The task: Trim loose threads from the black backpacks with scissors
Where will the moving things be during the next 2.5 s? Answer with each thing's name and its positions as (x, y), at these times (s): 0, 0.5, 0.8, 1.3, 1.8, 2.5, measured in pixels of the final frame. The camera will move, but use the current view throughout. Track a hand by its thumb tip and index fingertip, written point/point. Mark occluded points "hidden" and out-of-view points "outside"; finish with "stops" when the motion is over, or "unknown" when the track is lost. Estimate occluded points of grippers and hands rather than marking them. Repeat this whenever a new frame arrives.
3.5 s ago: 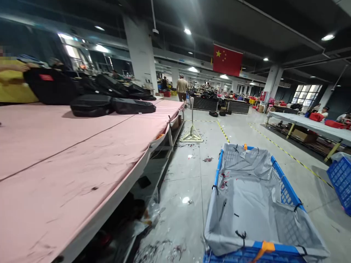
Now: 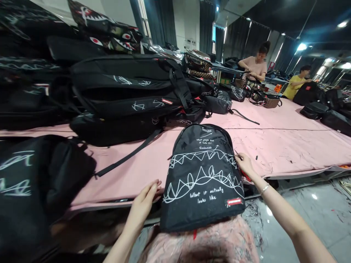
black backpack with white Success print: (203, 175) (204, 185) (197, 190) (196, 190) (196, 184) (199, 181)
red-handled thread scissors: (245, 174) (236, 158) (230, 149) (235, 156) (231, 157) (242, 155)
left hand: (157, 184)/(160, 181) (179, 157)/(175, 153) unknown
right hand: (236, 156)/(235, 158) (227, 146)/(228, 148) (225, 148)/(223, 153) (226, 155)/(229, 161) (227, 155)/(227, 160) (225, 153)/(225, 151)

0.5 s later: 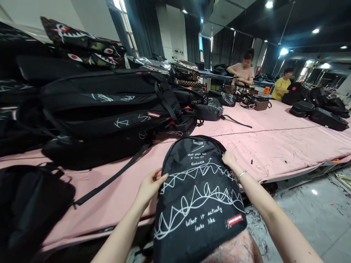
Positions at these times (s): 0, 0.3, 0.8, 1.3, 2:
black backpack with white Success print: (199, 199) (191, 206) (190, 206) (190, 199) (193, 196)
red-handled thread scissors: (230, 166) (223, 157) (228, 164) (225, 165) (236, 162)
right hand: (220, 154)/(222, 156) (218, 156)/(216, 162) (219, 164)/(224, 170) (221, 164)/(222, 169) (219, 162)/(218, 159)

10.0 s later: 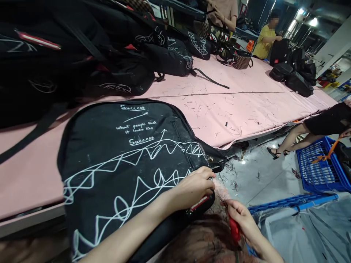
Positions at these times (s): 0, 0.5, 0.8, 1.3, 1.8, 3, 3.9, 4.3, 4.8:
black backpack with white Success print: (137, 179) (131, 178) (130, 179) (129, 179) (130, 179) (129, 185) (126, 186) stops
red-handled thread scissors: (183, 212) (219, 211) (219, 209) (225, 229) (224, 209) (226, 185) (220, 183) stops
left hand: (211, 190)/(214, 194) (211, 188)/(208, 193) (210, 189)/(207, 193) (210, 172)/(210, 177) (205, 192)/(207, 198) (185, 207)/(187, 209) (182, 210)/(183, 212) stops

